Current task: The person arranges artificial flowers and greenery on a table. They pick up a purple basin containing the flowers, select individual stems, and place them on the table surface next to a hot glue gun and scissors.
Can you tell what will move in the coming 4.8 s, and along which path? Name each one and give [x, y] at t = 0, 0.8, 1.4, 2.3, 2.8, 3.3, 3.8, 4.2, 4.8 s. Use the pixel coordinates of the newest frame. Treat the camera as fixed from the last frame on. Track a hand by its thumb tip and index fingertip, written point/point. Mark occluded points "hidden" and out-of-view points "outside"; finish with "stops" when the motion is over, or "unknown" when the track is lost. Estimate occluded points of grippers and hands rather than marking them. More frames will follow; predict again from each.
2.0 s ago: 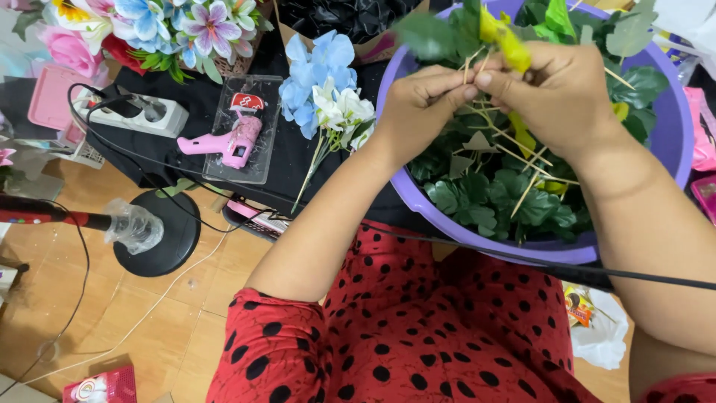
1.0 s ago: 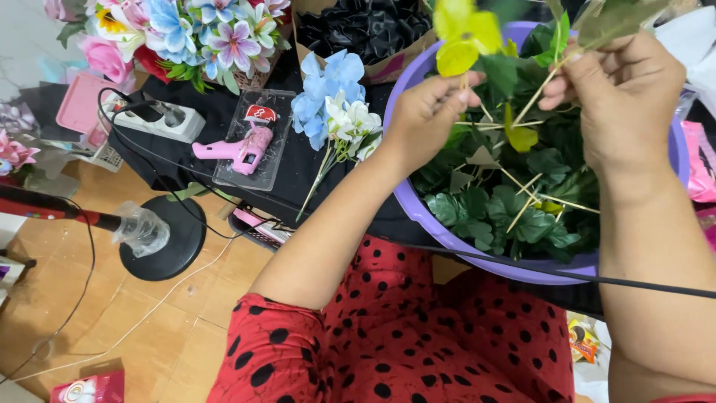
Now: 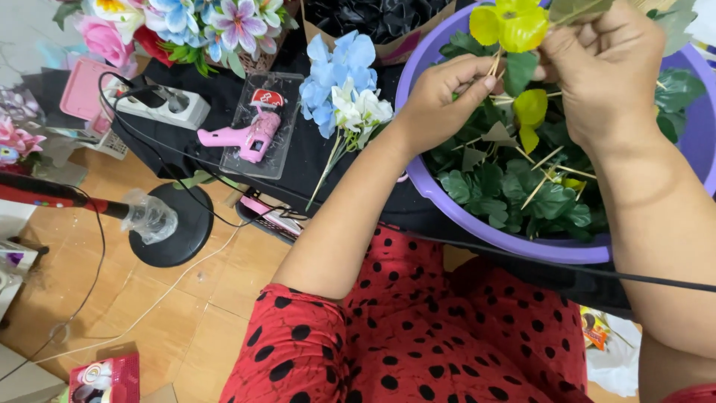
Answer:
bunch of green and yellow artificial leaves: [509, 31] [450, 17] [460, 3] [508, 9] [456, 6] [438, 10] [457, 4] [486, 26] [442, 7]
olive green leaf sprig: [582, 11] [607, 3] outside outside hidden hidden hidden hidden hidden
bright green leaf sprig: hidden [466, 107] [466, 107] [466, 107] [466, 107] [466, 107] [549, 19] [570, 5] outside
left hand: [491, 81]/[510, 79] [460, 58]/[468, 62] [465, 58]/[475, 47] [482, 73]/[499, 48] [474, 63]/[489, 53] [464, 57]/[476, 49] [476, 67]/[484, 41] [497, 81]/[509, 72] [467, 58]/[479, 55]
right hand: [544, 22]/[550, 28] [504, 90]/[501, 86] [655, 13]/[640, 14] [497, 69]/[492, 69] [500, 81]/[523, 80] [540, 115]/[518, 118] [528, 55]/[534, 43] [521, 53]/[527, 53] [527, 86]/[520, 81]

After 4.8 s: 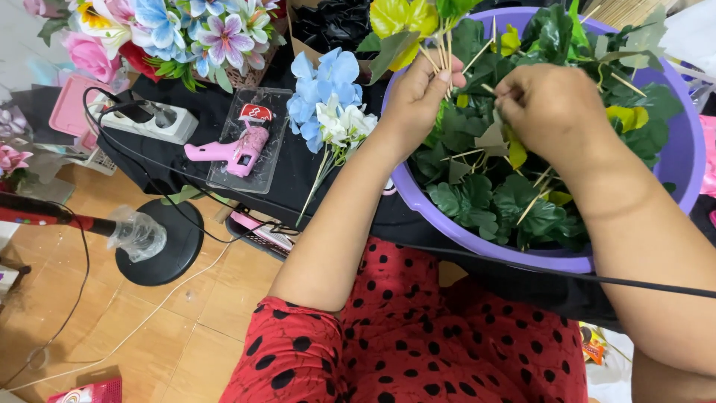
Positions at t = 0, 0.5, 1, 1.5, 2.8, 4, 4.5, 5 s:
bunch of green and yellow artificial leaves: [423, 25] [424, 22] [442, 24] [398, 22] [469, 35] [620, 29] [628, 36] [569, 41]
bright green leaf sprig: [456, 9] [460, 4] [484, 7] hidden [499, 17] hidden hidden hidden
green leaf sprig on wooden pick: [490, 91] [501, 20] [472, 43] hidden hidden hidden hidden hidden
left hand: [449, 73]/[461, 70] [451, 74]/[465, 67] [463, 82]/[479, 70] [433, 66]/[451, 62] [459, 85]/[473, 84] [452, 44]/[456, 17] unknown
right hand: [508, 100]/[502, 95] [517, 58]/[515, 38] [469, 89]/[474, 69] [477, 89]/[471, 58] [488, 85]/[499, 66] [563, 13]/[561, 32] [576, 23]/[571, 52] [509, 65]/[514, 78]

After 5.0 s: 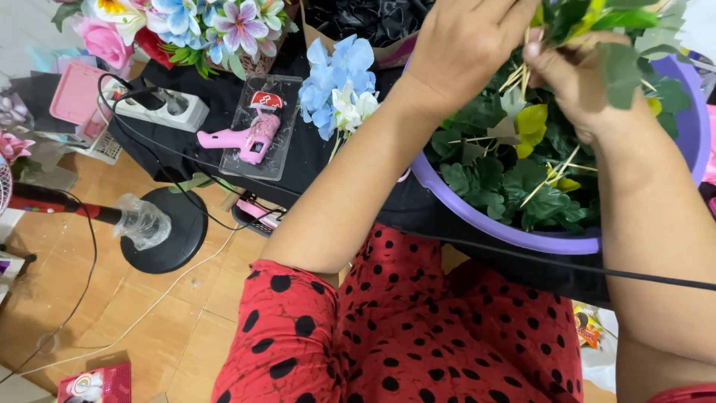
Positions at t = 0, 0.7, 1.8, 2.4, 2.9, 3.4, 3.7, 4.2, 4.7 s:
bunch of green and yellow artificial leaves: [587, 25] [618, 21] [481, 3] [486, 2] [523, 8] [536, 15] [477, 9] [479, 9] [509, 23]
left hand: [528, 7]/outside [546, 63]/[551, 34] [492, 23]/[503, 17] [498, 24]/[510, 17] [510, 43]/[521, 32] [516, 50]/[516, 55] [485, 23]/[489, 19] [495, 24]/[502, 6] [507, 53]/[510, 59]
right hand: [526, 49]/[531, 62] [548, 21]/[548, 27] [573, 8]/outside [579, 15]/outside [574, 4]/outside unknown

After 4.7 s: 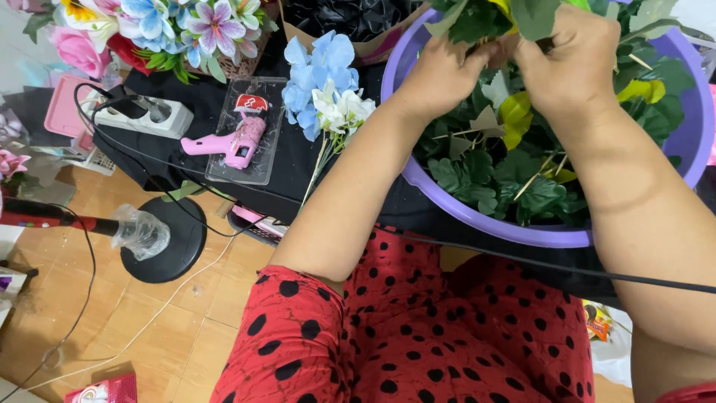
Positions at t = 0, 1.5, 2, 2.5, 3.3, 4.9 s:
bunch of green and yellow artificial leaves: [492, 16] [474, 12] [505, 9] [498, 8] [452, 10] [512, 4]
pale gray-green leaf sprig: hidden [577, 12] [568, 11] [559, 10] hidden hidden
left hand: [492, 47]/[497, 53] [479, 35]/[492, 9] [511, 65]/[490, 8] [490, 25]/[485, 28] [477, 6]/outside [511, 46]/[504, 20]
right hand: [508, 24]/[512, 51] outside unknown

